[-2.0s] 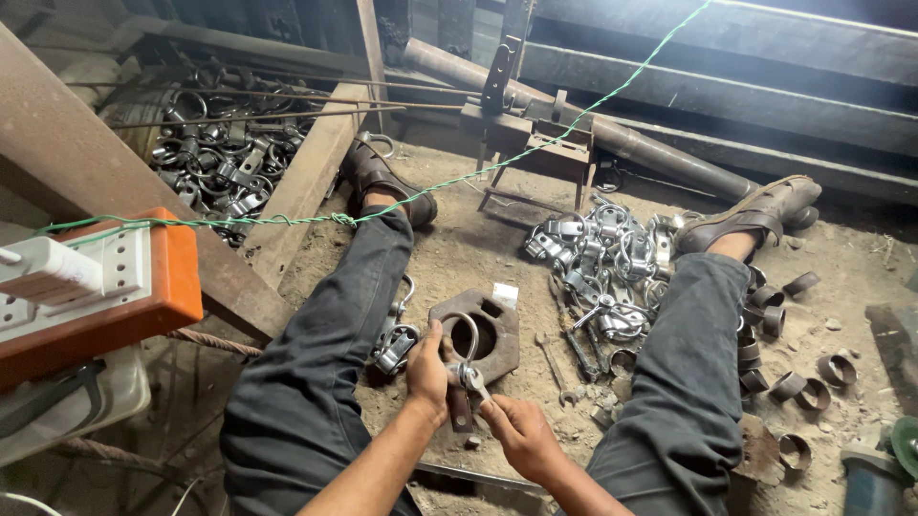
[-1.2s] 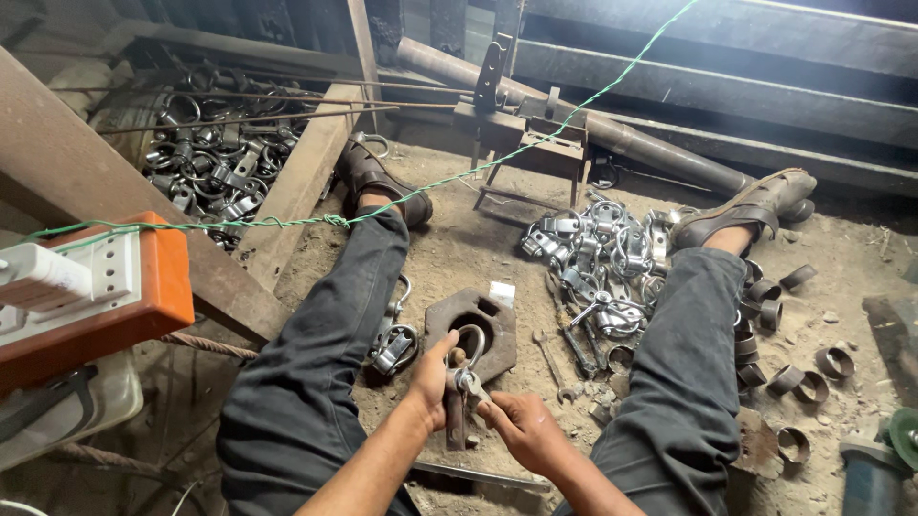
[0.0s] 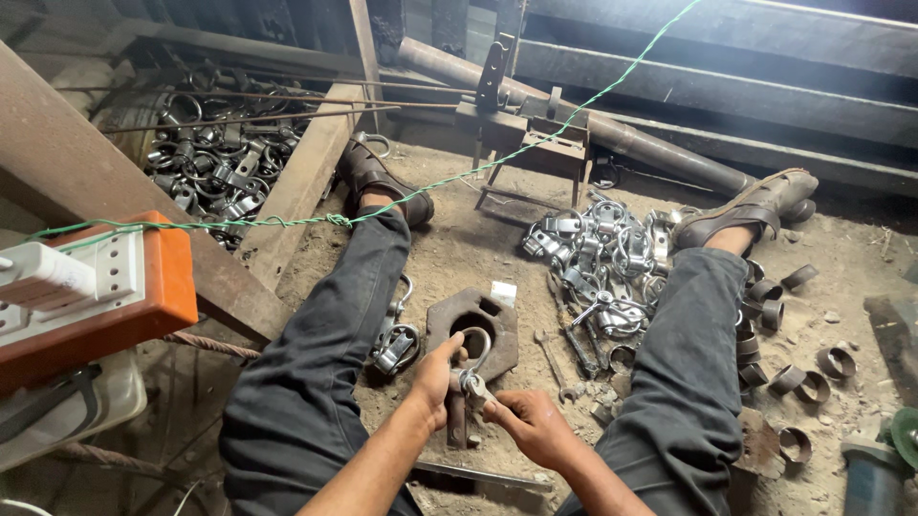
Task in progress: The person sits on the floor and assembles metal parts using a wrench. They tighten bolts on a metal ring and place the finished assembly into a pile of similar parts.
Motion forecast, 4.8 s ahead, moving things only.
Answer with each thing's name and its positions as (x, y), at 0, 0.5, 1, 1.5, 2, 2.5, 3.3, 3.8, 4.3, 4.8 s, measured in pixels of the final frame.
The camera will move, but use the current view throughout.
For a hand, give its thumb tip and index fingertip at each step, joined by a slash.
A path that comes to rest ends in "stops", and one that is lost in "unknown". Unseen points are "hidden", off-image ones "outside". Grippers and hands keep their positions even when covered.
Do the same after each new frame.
left hand: (457, 334)/(463, 354) (458, 335)/(462, 353) (459, 337)/(463, 355) (459, 337)/(464, 354) (462, 338)/(465, 355) (456, 336)/(467, 347) (453, 333)/(461, 344) (459, 337)/(467, 348) (452, 337)/(446, 358) (442, 330)/(441, 340)
right hand: (485, 404)/(492, 421) (486, 404)/(491, 417) (486, 404)/(491, 417) (486, 404)/(490, 418) (484, 405)/(489, 418) (486, 400)/(484, 421) (489, 397)/(496, 407) (486, 404)/(485, 409) (482, 400)/(474, 431) (488, 399)/(494, 423)

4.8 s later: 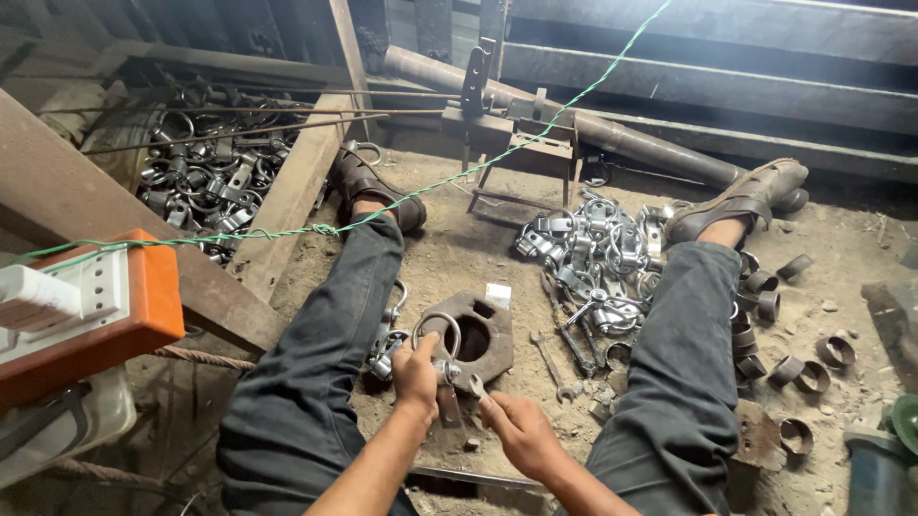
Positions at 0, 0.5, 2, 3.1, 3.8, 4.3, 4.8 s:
silver metal ring with bolted bracket: (443, 365) (457, 382) (457, 377) (459, 370) (464, 368) (467, 370) (470, 372)
small open-end wrench: (488, 403) (489, 403) (486, 406) (498, 402) (508, 399) (515, 402) (516, 403)
left hand: (436, 334)/(435, 344) (457, 343)/(461, 359) (451, 342)/(458, 351) (454, 339)/(458, 349) (435, 321)/(455, 355) (447, 327)/(450, 359) (455, 330)/(470, 359)
right hand: (483, 400)/(491, 424) (479, 408)/(493, 414) (470, 417)/(474, 421) (473, 414)/(475, 414) (479, 409)/(481, 407) (500, 389)/(497, 404) (499, 393)/(500, 400)

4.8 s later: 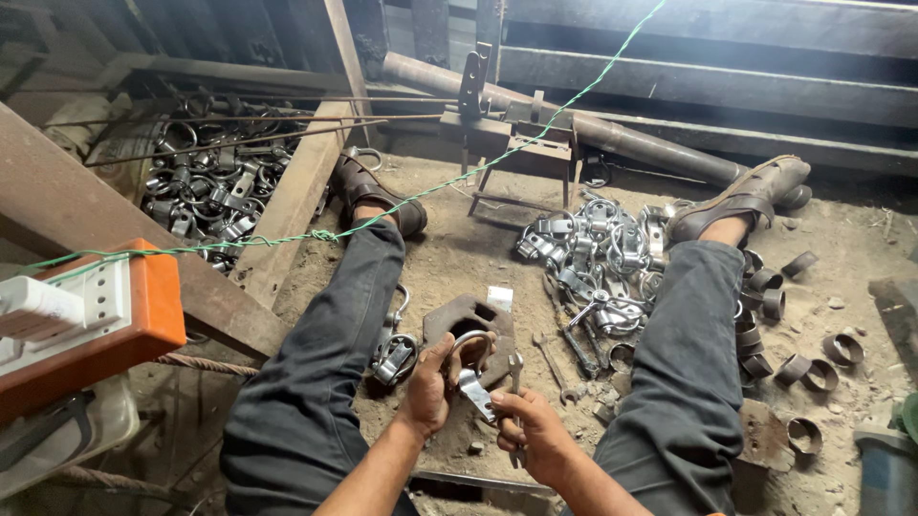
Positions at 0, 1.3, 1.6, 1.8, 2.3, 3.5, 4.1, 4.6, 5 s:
left hand: (451, 334)/(467, 362) (456, 337)/(477, 342) (459, 338)/(479, 346) (456, 336)/(480, 339) (437, 328)/(466, 327) stops

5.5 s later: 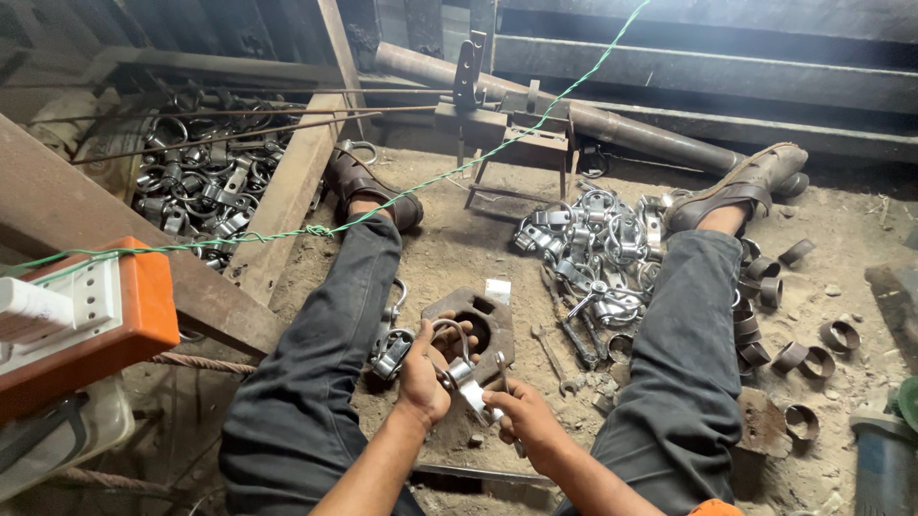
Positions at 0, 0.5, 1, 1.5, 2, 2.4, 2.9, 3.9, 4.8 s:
silver metal ring with bolted bracket: (459, 367) (456, 371) (456, 371) (474, 373) (482, 381) (471, 376) (472, 374) (486, 370) (500, 364)
small open-end wrench: (508, 398) (502, 390) (496, 385) (508, 390) (520, 399) (514, 399) (539, 386) (556, 387) (560, 383)
left hand: (424, 319)/(452, 315) (413, 315)/(451, 313) (412, 315)/(451, 313) (431, 315)/(473, 317) (438, 319)/(477, 319) (416, 313)/(462, 311) (416, 312)/(466, 312) (462, 330)/(506, 340) (491, 351)/(511, 348)
right hand: (488, 396)/(486, 398) (483, 388)/(481, 390) (489, 384)/(484, 377) (504, 388)/(494, 389) (513, 394)/(510, 395) (490, 409)/(487, 405) (513, 383)/(504, 382) (559, 375)/(536, 371) (552, 374)/(532, 366)

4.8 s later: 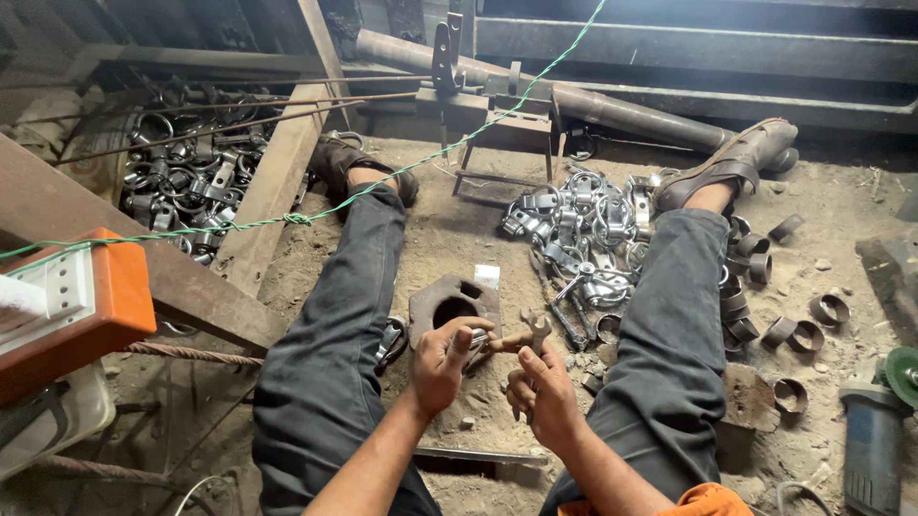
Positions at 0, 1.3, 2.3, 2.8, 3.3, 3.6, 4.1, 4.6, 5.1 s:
silver metal ring with bolted bracket: (475, 344) (463, 351) (457, 362) stops
small open-end wrench: (535, 361) (530, 360) (509, 378) (502, 376) (500, 372) (492, 375) (492, 381) stops
left hand: (463, 330)/(488, 329) (449, 317)/(479, 323) (428, 308)/(464, 309) (426, 306)/(464, 309) (427, 308)/(463, 310) (423, 305)/(461, 307) (425, 305)/(461, 307) (430, 307)/(464, 308) (431, 311)/(464, 313)
right hand: (527, 351)/(509, 345) (516, 352)/(505, 347) (479, 381)/(475, 365) (478, 378)/(474, 380) (483, 370)/(476, 375) (483, 370)/(477, 383) (478, 378)/(480, 390) (478, 382)/(477, 389) (476, 393)/(480, 398)

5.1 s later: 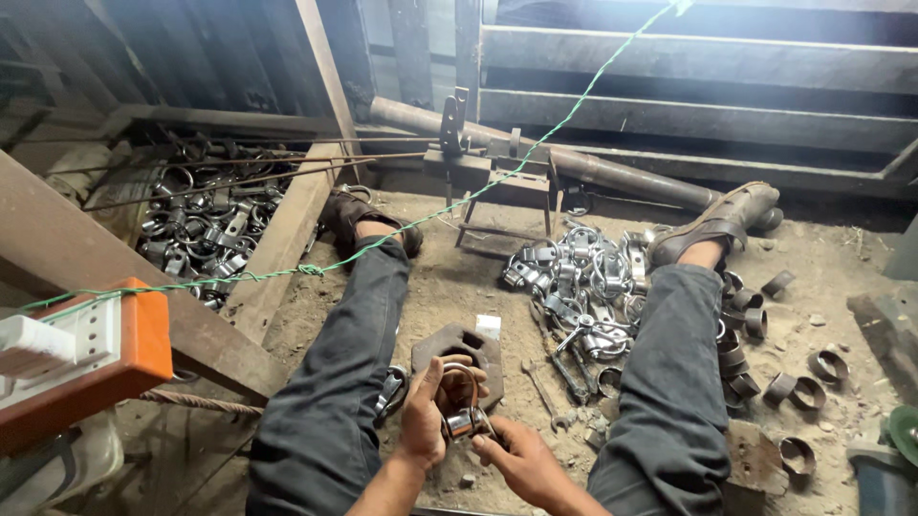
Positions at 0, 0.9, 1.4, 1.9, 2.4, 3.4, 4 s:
silver metal ring with bolted bracket: (459, 413) (459, 411) (458, 410) (463, 418) (450, 404) (442, 398) (463, 388)
small open-end wrench: (495, 436) (501, 432) (501, 428) (503, 434) (489, 425) (509, 423) (532, 408)
left hand: (433, 358)/(465, 360) (430, 351)/(461, 358) (432, 349)/(463, 358) (450, 354)/(483, 367) (427, 345)/(453, 352) (382, 343)/(443, 340) (436, 362)/(485, 373)
right hand: (476, 441)/(481, 447) (487, 424)/(499, 436) (483, 427)/(487, 433) (490, 442)/(501, 430) (476, 417)/(488, 436) (486, 415)/(469, 421) (516, 402)/(499, 387)

